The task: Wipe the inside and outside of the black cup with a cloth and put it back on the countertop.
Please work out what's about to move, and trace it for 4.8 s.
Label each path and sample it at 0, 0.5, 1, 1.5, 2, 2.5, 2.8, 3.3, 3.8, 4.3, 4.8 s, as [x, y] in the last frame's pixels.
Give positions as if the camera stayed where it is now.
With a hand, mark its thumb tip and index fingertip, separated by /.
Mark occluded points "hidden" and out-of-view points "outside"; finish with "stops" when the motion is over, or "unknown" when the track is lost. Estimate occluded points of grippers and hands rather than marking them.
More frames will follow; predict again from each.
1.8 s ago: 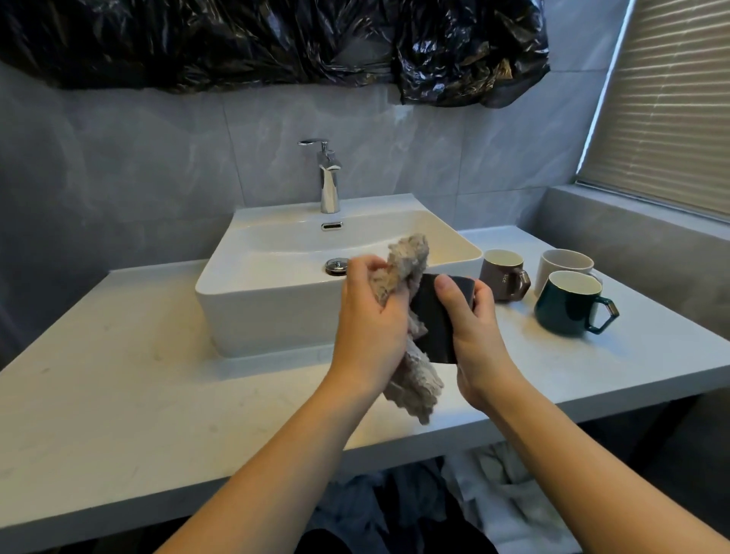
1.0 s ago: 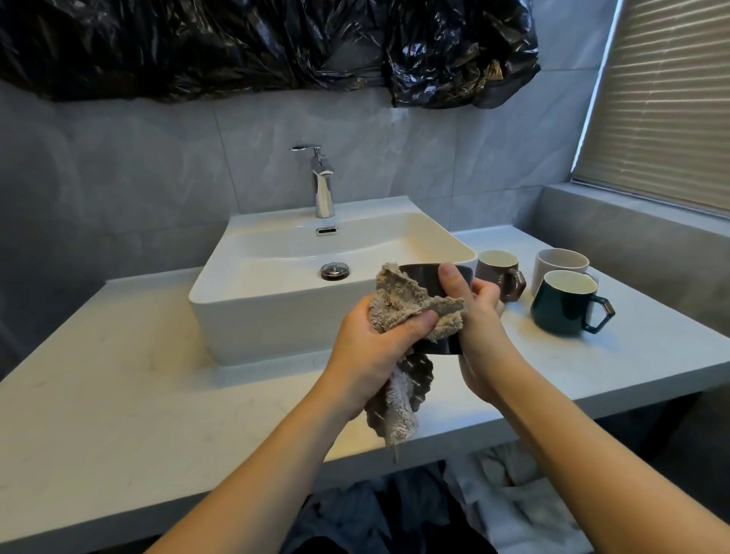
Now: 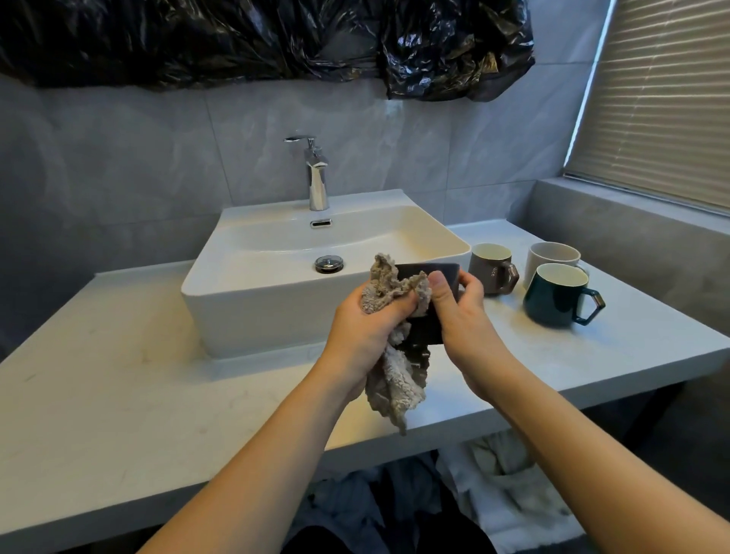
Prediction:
black mug: [428, 304] [427, 328] [434, 328] [429, 331] [440, 326] [448, 321] [455, 322] [452, 314] [459, 327] [457, 328] [465, 321]
gray cloth: [397, 337] [399, 338] [411, 316] [404, 325] [406, 353] [412, 349] [417, 352] [416, 353] [423, 361] [414, 349] [428, 342]
left hand: [421, 298]/[411, 291] [420, 329]/[409, 305] [432, 289]/[419, 280] [438, 304]/[405, 297] [430, 313]/[428, 324] [427, 299]/[433, 319] [433, 305]/[432, 320] [428, 306]/[423, 307] [440, 308]/[431, 325] [416, 279]/[415, 303] [440, 310]/[435, 311]
right hand: [435, 271]/[443, 267] [425, 311]/[442, 301] [429, 325]/[445, 336] [446, 331]/[455, 342] [438, 326]/[439, 317] [442, 317]/[447, 311] [450, 312]/[452, 310] [467, 309]/[458, 301] [453, 317]/[470, 309] [450, 315]/[470, 307] [460, 308]/[470, 300]

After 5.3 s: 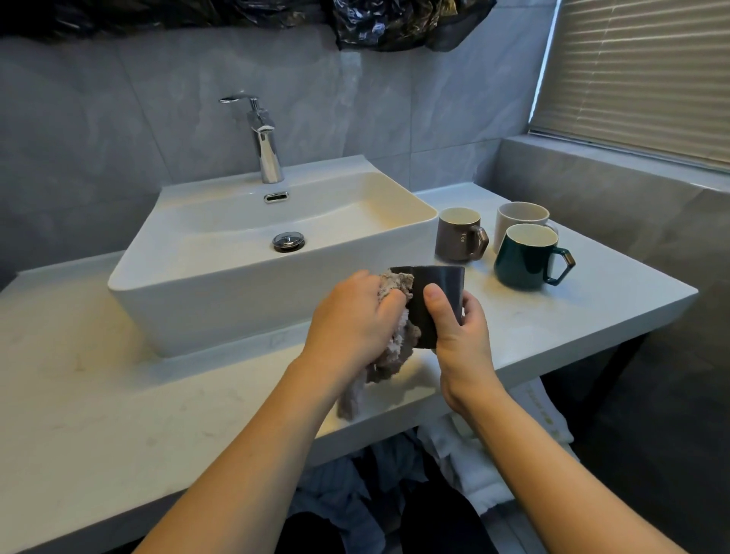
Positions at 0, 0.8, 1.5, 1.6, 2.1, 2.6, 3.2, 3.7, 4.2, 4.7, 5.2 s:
black mug: [428, 305] [454, 267] [478, 261] [479, 262] [475, 264] stops
gray cloth: [390, 337] [425, 329] [455, 314] [455, 315] [450, 318] [411, 340] [391, 330] stops
dark green mug: [526, 256] [526, 256] [526, 256] [526, 256] [526, 256] [526, 256] [526, 256] [526, 256] [521, 252] [517, 257] [519, 241]
left hand: [394, 285]/[382, 308] [439, 282]/[440, 280] [466, 279]/[467, 276] [467, 281]/[466, 279] [455, 292]/[460, 289] [424, 297]/[414, 296] [446, 223]/[438, 204] [467, 187]/[463, 175] [490, 219]/[466, 215] [487, 229]/[457, 215] [473, 219]/[449, 206]
right hand: [425, 289]/[436, 285] [456, 277]/[458, 254] [482, 271]/[491, 244] [482, 271]/[491, 245] [482, 274]/[490, 248] [489, 281]/[499, 256] [584, 227]/[589, 198] [532, 189]/[531, 171] [519, 240]/[528, 216] [515, 255]/[517, 226] [521, 238]/[516, 210]

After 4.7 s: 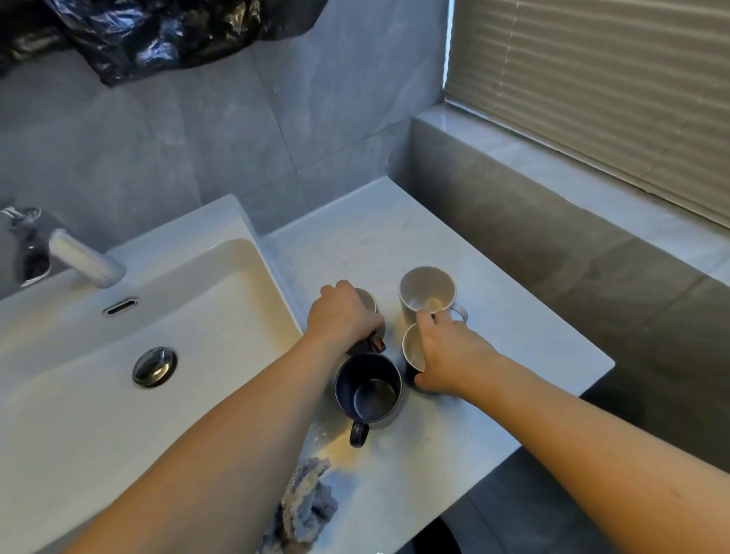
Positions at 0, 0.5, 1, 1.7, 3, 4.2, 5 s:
black mug: [370, 392] [370, 392] [370, 392] hidden hidden [374, 367] [352, 172]
brown mug: [363, 320] [351, 311] [314, 255] [290, 220] [279, 224] [270, 223] [270, 223]
dark green mug: [423, 358] [420, 355] [385, 247] [318, 199] [310, 207] stops
white mug: [428, 295] [428, 295] [428, 295] [428, 295] [428, 295] [422, 297] [394, 177]
left hand: [384, 331]/[350, 303] [366, 319]/[339, 293] [323, 257]/[299, 236] [301, 215]/[272, 200] [292, 214]/[269, 200] [383, 397]/[380, 334] [368, 164]/[340, 153]
right hand: [415, 378]/[420, 319] [415, 374]/[413, 308] [371, 249]/[383, 208] [306, 202]/[316, 174] [293, 209]/[313, 177] [419, 322]/[410, 263] [383, 183]/[396, 154]

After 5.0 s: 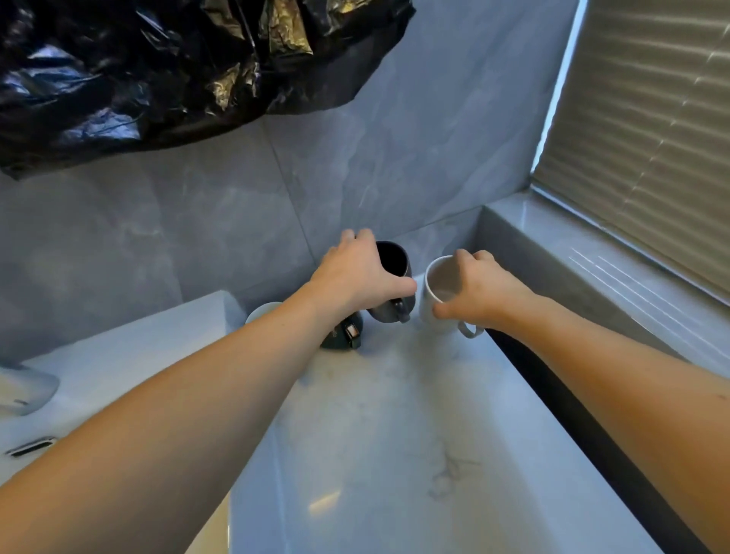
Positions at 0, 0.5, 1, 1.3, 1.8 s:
white mug: [448, 291] [431, 280] [425, 280] stops
right hand: [430, 306]/[455, 261] [418, 287]/[436, 246] [414, 285]/[432, 245] stops

